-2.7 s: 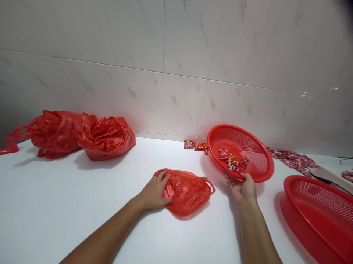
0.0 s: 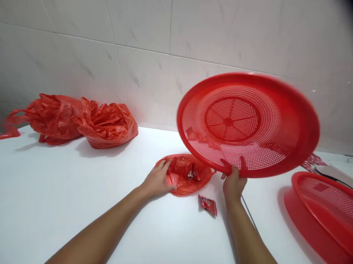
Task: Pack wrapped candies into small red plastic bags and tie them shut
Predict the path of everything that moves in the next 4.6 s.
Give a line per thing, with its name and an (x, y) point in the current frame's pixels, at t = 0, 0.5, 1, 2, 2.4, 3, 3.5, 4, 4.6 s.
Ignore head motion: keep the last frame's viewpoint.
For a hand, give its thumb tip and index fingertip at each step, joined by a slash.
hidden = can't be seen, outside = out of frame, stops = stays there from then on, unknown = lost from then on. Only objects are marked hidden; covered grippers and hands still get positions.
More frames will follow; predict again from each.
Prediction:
small red plastic bag: (186, 175) (187, 173) (183, 171) (185, 175) (185, 167) (193, 172) (184, 159) (199, 171) (199, 170)
red plastic colander basket: (247, 125) (259, 151) stops
red wrapped candy: (208, 205) (208, 205) (203, 210) hidden hidden hidden hidden hidden hidden
left hand: (174, 187)/(172, 158) (174, 186)/(175, 160) (175, 184)/(170, 160) (164, 167)/(172, 160) (153, 159)/(156, 154) (157, 152)/(156, 161) (180, 121)/(182, 124) (189, 128)/(201, 136) (194, 143)/(197, 141)
right hand: (232, 164)/(230, 167) (255, 166)/(256, 168) (208, 222)/(206, 211) (206, 165)/(211, 162) (210, 131)/(208, 137) (218, 135)/(215, 142) (219, 133)/(217, 143) (187, 148)/(186, 142) (196, 135)/(200, 153)

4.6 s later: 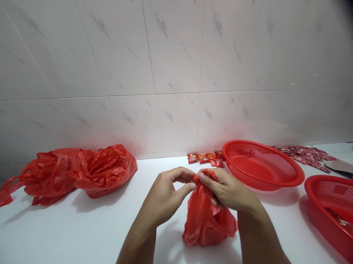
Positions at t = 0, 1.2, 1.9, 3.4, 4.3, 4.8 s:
small red plastic bag: (207, 216) (193, 218) (192, 204) hidden hidden hidden
left hand: (196, 183)/(199, 178) (191, 176)/(201, 172) (154, 177)/(157, 183) unknown
right hand: (196, 175)/(205, 192) (200, 182)/(184, 182) (212, 178)/(218, 189) (208, 188)/(204, 185) (217, 201)/(209, 192) (221, 199)/(212, 189)

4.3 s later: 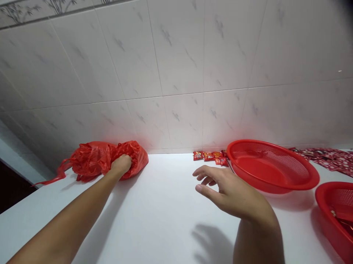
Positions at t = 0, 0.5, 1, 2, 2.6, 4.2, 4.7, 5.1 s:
small red plastic bag: hidden hidden (172, 186) (192, 215) (198, 205) (196, 200) (195, 197) (198, 195)
right hand: (198, 186)/(195, 180) (201, 185)/(197, 178) (197, 182)/(184, 171) (203, 192)/(198, 187) (233, 216)/(232, 210) (240, 217)/(233, 206) unknown

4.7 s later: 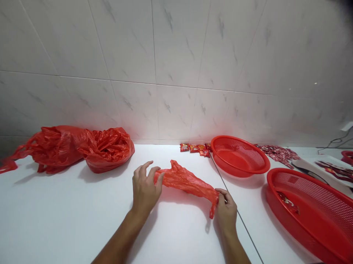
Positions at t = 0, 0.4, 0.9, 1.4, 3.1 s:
small red plastic bag: (186, 183) (186, 182) (183, 193) (184, 203) (186, 200)
left hand: (163, 175)/(162, 172) (170, 189)/(180, 184) (177, 213)/(176, 181) (171, 219)/(175, 199) (167, 211)/(177, 186)

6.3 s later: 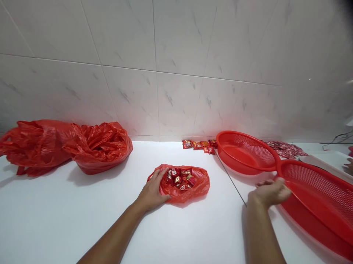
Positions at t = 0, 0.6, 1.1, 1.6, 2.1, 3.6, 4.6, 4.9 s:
small red plastic bag: (183, 184) (183, 185) (180, 183) (184, 183) (185, 182) (204, 171) (194, 194) (189, 193)
left hand: (167, 195)/(168, 168) (170, 195)/(168, 168) (162, 182)/(163, 173) (162, 186)/(162, 180) (163, 185)/(162, 170) (167, 160)/(165, 153) (187, 157)/(189, 153) (185, 159)/(182, 164)
right hand: (276, 180)/(259, 170) (206, 186)/(202, 183) (211, 180)/(211, 187) (201, 181)/(203, 179) (214, 165)/(211, 167) (226, 147)/(224, 131) (172, 174)/(180, 177) (189, 148)/(192, 165)

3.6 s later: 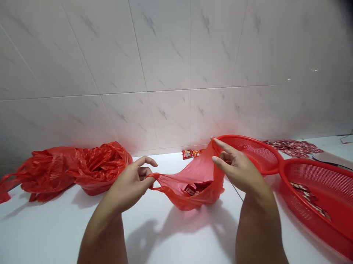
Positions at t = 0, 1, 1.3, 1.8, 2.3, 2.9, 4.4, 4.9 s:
small red plastic bag: (193, 185) (177, 213) (173, 211) (186, 202) (174, 206) (177, 182) hidden hidden
left hand: (156, 177)/(156, 170) (170, 174)/(174, 168) (170, 175)/(169, 181) (180, 187)/(185, 166) (175, 170)/(181, 171) (159, 168)/(161, 173) unknown
right hand: (213, 158)/(212, 141) (155, 193)/(166, 194) (171, 165)/(178, 181) (179, 182)/(174, 181) (175, 168)/(168, 168) (191, 169)/(195, 178) (213, 168)/(211, 170) (208, 175)/(205, 175)

